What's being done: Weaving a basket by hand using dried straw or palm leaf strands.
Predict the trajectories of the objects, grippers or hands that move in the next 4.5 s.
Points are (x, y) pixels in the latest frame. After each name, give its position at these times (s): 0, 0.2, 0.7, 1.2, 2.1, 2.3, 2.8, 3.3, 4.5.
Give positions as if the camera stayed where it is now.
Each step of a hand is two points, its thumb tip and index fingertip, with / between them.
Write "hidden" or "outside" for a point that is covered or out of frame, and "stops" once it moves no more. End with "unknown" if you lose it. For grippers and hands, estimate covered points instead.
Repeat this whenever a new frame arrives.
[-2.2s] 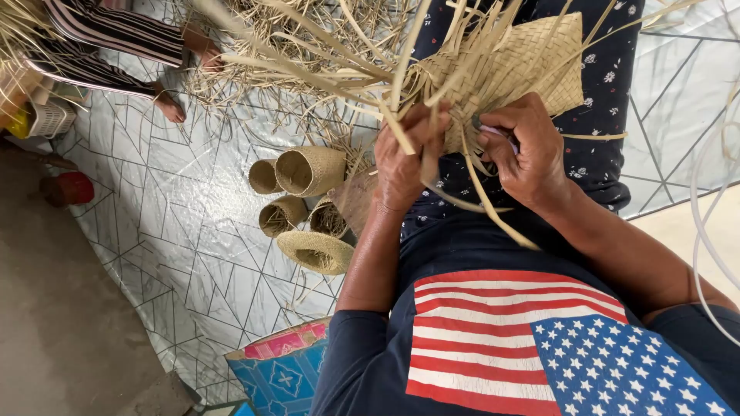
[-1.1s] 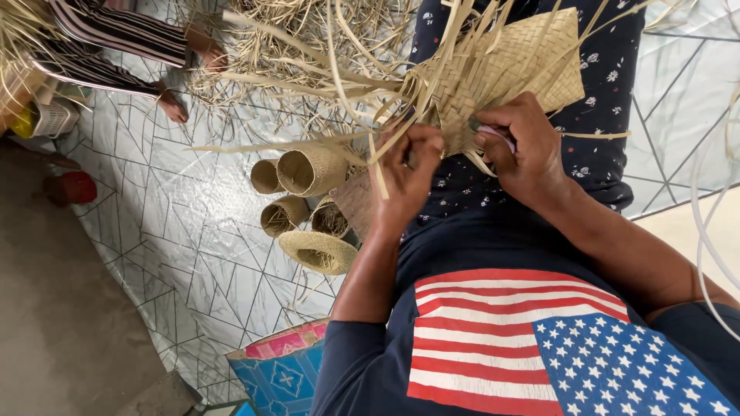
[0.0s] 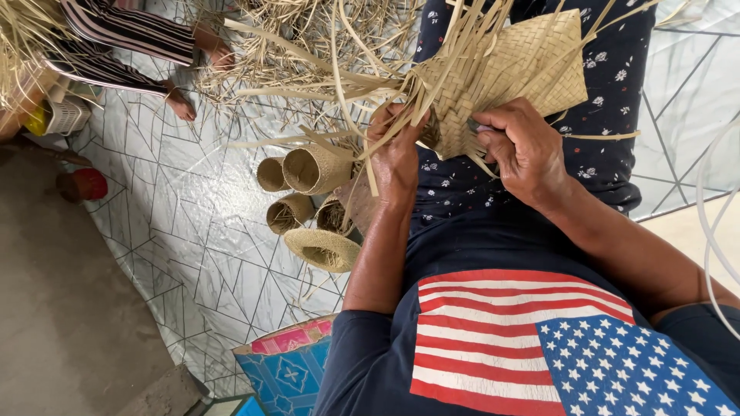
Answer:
unfinished woven straw basket: (499, 74) (497, 80) (503, 89) (503, 83) (498, 82) (500, 77) (498, 77) (494, 72) (493, 68)
left hand: (421, 114)/(420, 115) (427, 113)/(419, 110) (432, 109)/(413, 108) (432, 117)/(419, 102) (425, 112)/(438, 110) (447, 116)/(436, 108) (430, 100)/(436, 128) (421, 104)/(421, 101) (408, 111)/(409, 109)
right hand: (483, 127)/(476, 112) (482, 129)/(473, 114) (473, 138)/(470, 123) (477, 134)/(472, 119) (477, 135)/(470, 122) (481, 132)/(471, 113) (470, 133)/(462, 120) (471, 128)/(463, 117) (465, 122)/(461, 112)

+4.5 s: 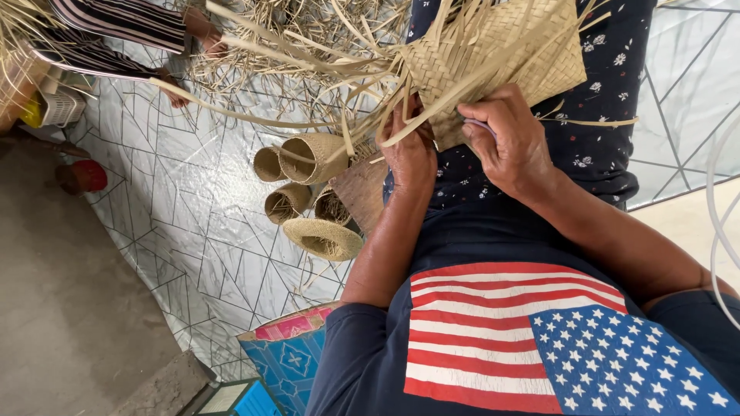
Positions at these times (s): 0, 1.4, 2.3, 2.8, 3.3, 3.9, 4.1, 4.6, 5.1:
unfinished woven straw basket: (495, 60) (498, 62) (495, 69) (501, 76) (499, 79) (501, 85) (503, 85) (504, 70) (508, 68)
small purple-handled weaving tool: (475, 122) hidden (576, 162) (480, 130) (496, 162) (509, 188) (513, 188) (537, 150) (519, 134)
left hand: (405, 106)/(406, 103) (424, 89)/(412, 75) (415, 89)/(401, 65) (426, 92)/(412, 80) (416, 79)/(406, 65) (421, 80)/(413, 64) (405, 75)/(427, 71) (400, 71)/(439, 79) (475, 85)/(468, 73)
right hand: (465, 118)/(459, 108) (489, 127)/(479, 113) (560, 163)/(577, 149) (460, 116)/(470, 118) (491, 155)/(495, 160) (507, 186)/(508, 187) (505, 187)/(508, 185) (499, 165)/(509, 125) (483, 122)/(497, 135)

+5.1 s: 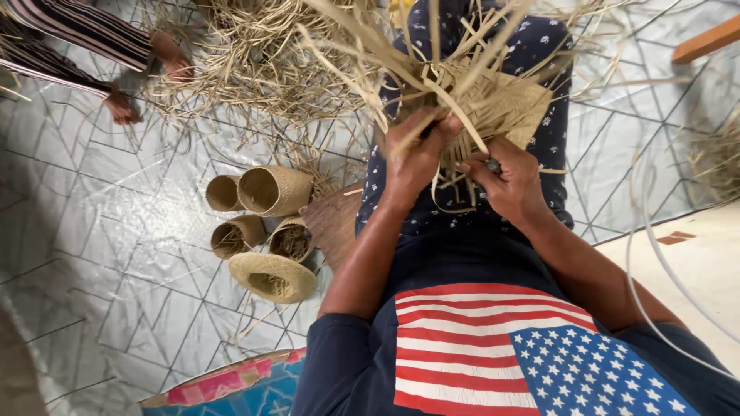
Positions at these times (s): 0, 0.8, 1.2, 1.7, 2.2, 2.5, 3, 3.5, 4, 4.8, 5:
unfinished woven straw basket: (483, 111) (471, 90) (462, 93) (482, 117) (491, 119) (489, 121) (475, 119) (480, 114) (499, 107) stops
small purple-handled weaving tool: (490, 165) (535, 122) (524, 140) (464, 190) (488, 191) (501, 192) hidden hidden hidden hidden hidden
left hand: (457, 122)/(450, 112) (383, 113)/(385, 97) (398, 131)/(397, 113) (412, 135)/(414, 124) (455, 132)/(442, 105) (460, 155)/(450, 144) (270, 78)/(305, 81) (297, 191)/(305, 175) (449, 132)/(448, 114) (439, 121)/(437, 102) (443, 119)/(443, 103)
right hand: (461, 153)/(472, 166) (564, 86)/(553, 88) (547, 111)/(532, 119) (439, 187)/(450, 191) (447, 210)/(454, 199) (469, 189)/(481, 161) (470, 159)/(481, 129) (473, 149)/(486, 116) (511, 159)/(507, 110) (505, 177)/(497, 144) (506, 177)/(497, 143)

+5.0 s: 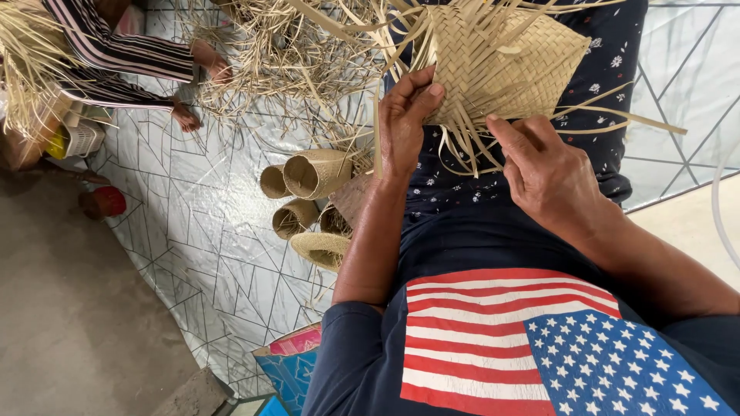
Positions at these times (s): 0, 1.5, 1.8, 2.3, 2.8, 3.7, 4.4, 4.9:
left hand: (436, 91)/(437, 71) (431, 84)/(428, 75) (432, 92)/(434, 81) (439, 96)/(436, 86) (438, 98)/(438, 99) (449, 131)/(435, 125) (431, 115)/(427, 105) (433, 126)/(436, 115)
right hand: (514, 150)/(493, 116) (492, 136)/(479, 102) (492, 141)/(480, 103) (491, 144)/(467, 105) (488, 125)/(485, 109) (495, 115)/(490, 105) (490, 121)/(487, 108) (490, 123)/(487, 111)

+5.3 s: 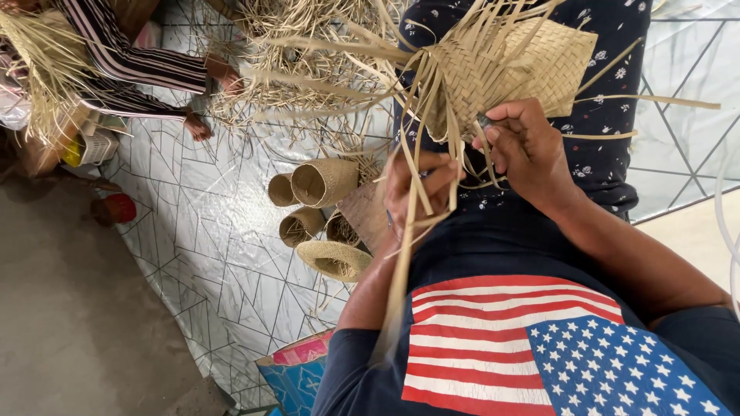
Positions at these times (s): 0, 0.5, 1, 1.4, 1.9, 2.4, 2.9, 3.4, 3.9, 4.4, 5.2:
small purple-handled weaving tool: (484, 121) (485, 119) (483, 118) (482, 122) (477, 127) (481, 129) (480, 126) (494, 137) (484, 131) (481, 133) (482, 138)
left hand: (455, 171)/(459, 172) (540, 197)/(559, 199) (465, 153)/(464, 164) (421, 227)/(422, 195) (414, 208)/(434, 184) (432, 128)/(436, 111) (426, 154)/(435, 149) (439, 121)/(434, 114) (434, 115)/(433, 116) (434, 114)/(433, 114) (454, 125)/(451, 88)
right hand: (495, 126)/(491, 116) (490, 125)/(491, 113) (491, 133)/(493, 119) (490, 132)/(494, 119) (486, 137)/(489, 126) (492, 133)/(487, 122) (493, 129)/(489, 121) (486, 133)/(486, 120) (489, 133)/(487, 120) (489, 137)/(487, 126) (485, 148)/(491, 135)

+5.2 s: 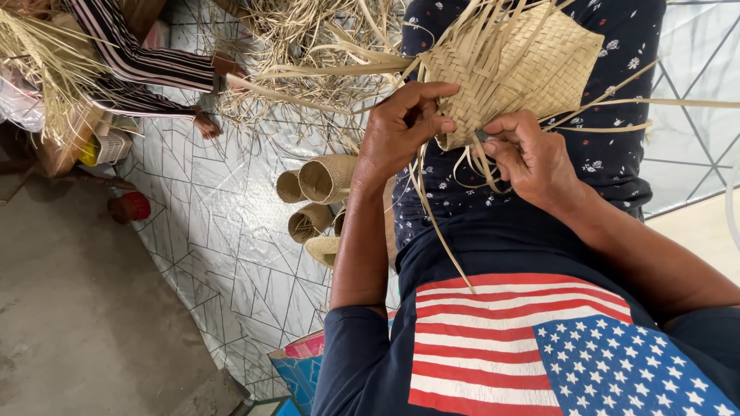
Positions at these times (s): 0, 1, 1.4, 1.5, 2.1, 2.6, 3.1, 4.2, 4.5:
small purple-handled weaving tool: (484, 136) (489, 133) (493, 140) (494, 143) (507, 143) (517, 139) (509, 132) (537, 153) (599, 170)
left hand: (454, 124)/(451, 87) (445, 110)/(440, 96) (458, 120)/(468, 90) (458, 124)/(468, 97) (468, 125)/(457, 115) (456, 113)/(442, 96) (480, 147)/(461, 119) (459, 113)/(440, 88) (459, 113)/(443, 87)
right hand: (487, 147)/(494, 134) (498, 136)/(496, 126) (497, 145)/(500, 131) (499, 144)/(499, 130) (501, 140)/(500, 125) (507, 138)/(505, 129) (506, 133)/(506, 121) (550, 163)/(553, 152) (619, 176)/(619, 171)

